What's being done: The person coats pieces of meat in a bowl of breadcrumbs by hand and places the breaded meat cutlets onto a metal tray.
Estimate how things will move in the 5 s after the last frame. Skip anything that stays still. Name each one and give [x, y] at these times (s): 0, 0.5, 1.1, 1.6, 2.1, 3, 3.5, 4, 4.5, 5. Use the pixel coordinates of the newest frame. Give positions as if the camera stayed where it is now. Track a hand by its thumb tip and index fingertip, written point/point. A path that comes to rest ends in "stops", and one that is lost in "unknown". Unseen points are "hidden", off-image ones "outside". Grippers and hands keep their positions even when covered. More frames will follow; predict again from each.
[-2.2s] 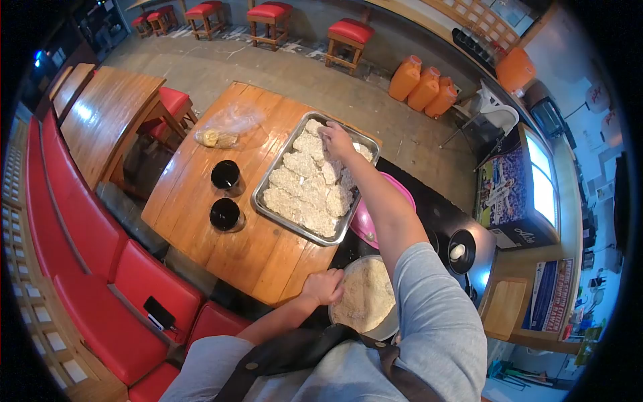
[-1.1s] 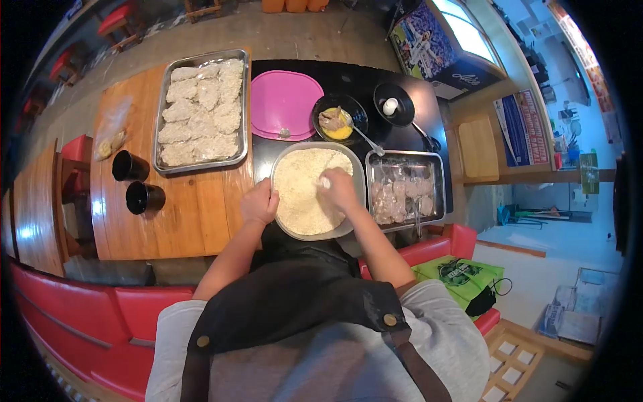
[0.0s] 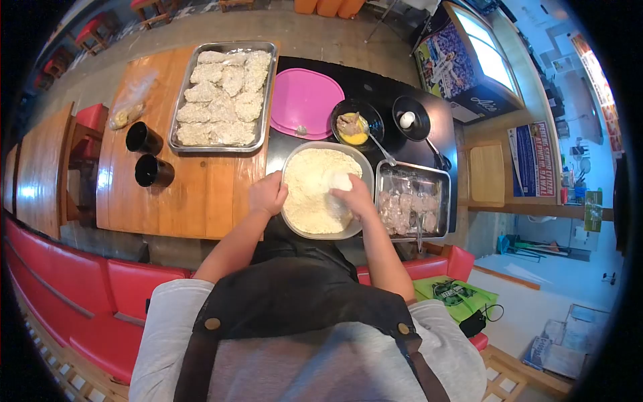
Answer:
small breaded meat cutlet: [341, 183] [340, 176] [342, 186] [338, 184] [337, 188] [336, 194] [336, 183] [337, 194] [337, 213] [332, 184]
right hand: [332, 189]/[338, 177] [325, 179]/[332, 173] [329, 198]/[345, 173] [333, 183]/[337, 173] [328, 205]/[345, 186] [329, 196]/[343, 183] [333, 187]/[337, 176] [327, 195]/[339, 188] [331, 199]/[331, 188] [323, 175]/[326, 177]

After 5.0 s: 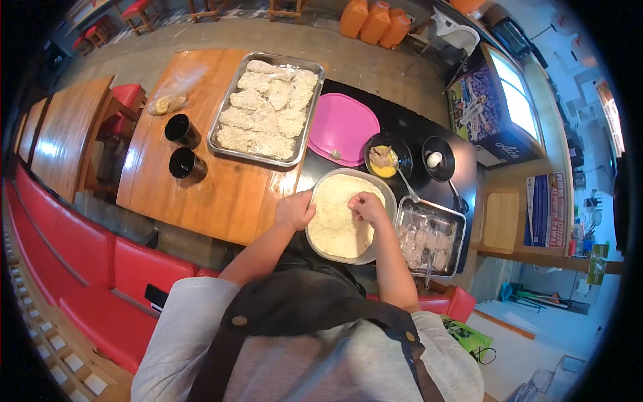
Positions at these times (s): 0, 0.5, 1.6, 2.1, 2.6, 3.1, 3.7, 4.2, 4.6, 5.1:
small breaded meat cutlet: [357, 211] hidden [357, 205] hidden hidden hidden [348, 210] [348, 208] [358, 217] [341, 217]
right hand: [350, 201]/[352, 203] [341, 241]/[369, 225] [348, 208]/[361, 193] [342, 234]/[372, 209] [359, 209]/[361, 206] [363, 219]/[363, 202] [358, 206]/[361, 205] [346, 237]/[366, 213] [356, 210]/[358, 202] [333, 208]/[336, 206]

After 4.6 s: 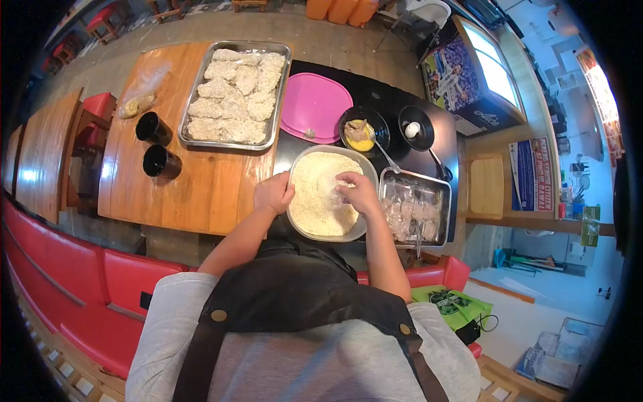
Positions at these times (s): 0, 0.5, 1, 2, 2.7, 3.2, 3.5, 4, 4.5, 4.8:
small breaded meat cutlet: [339, 193] [322, 195] [341, 201] [334, 184] [343, 182] [262, 59] [249, 66] stops
right hand: [336, 186]/[337, 178] [313, 187]/[315, 184] [329, 206]/[336, 193] [330, 189]/[339, 175] [350, 181]/[347, 173] [264, 60]/[267, 54] [247, 64]/[253, 59] [245, 65]/[246, 56] [266, 72]/[267, 68] [245, 85]/[246, 77]

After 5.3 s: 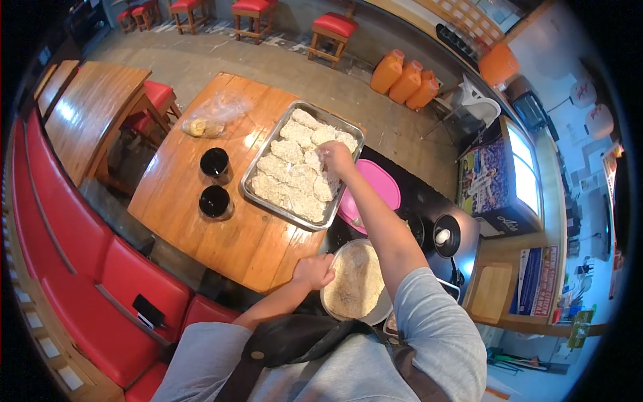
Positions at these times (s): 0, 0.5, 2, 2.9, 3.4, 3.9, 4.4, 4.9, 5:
right hand: [321, 158]/[316, 147] [332, 150]/[325, 144] [290, 186]/[289, 178] [300, 207]/[300, 201] [304, 186]/[304, 181] [333, 158]/[339, 152] [363, 235]/[363, 244] [382, 276]/[384, 277] [400, 269]/[400, 267]

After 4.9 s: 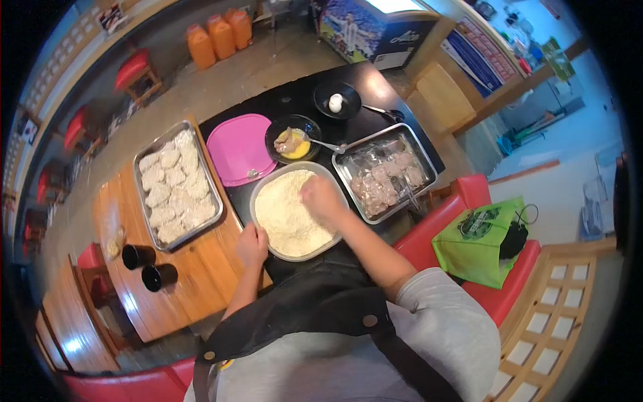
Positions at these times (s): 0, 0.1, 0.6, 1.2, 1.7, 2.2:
left hand: [261, 225]/[258, 228] [261, 225]/[258, 228] [257, 229]/[257, 236] [257, 219]/[257, 227] [255, 230]/[255, 237] [247, 233]/[246, 238]
right hand: [302, 192]/[305, 190] [307, 171]/[307, 169] [303, 237]/[282, 224] [312, 233]/[297, 229] [295, 210]/[289, 207] [293, 209]/[291, 207]

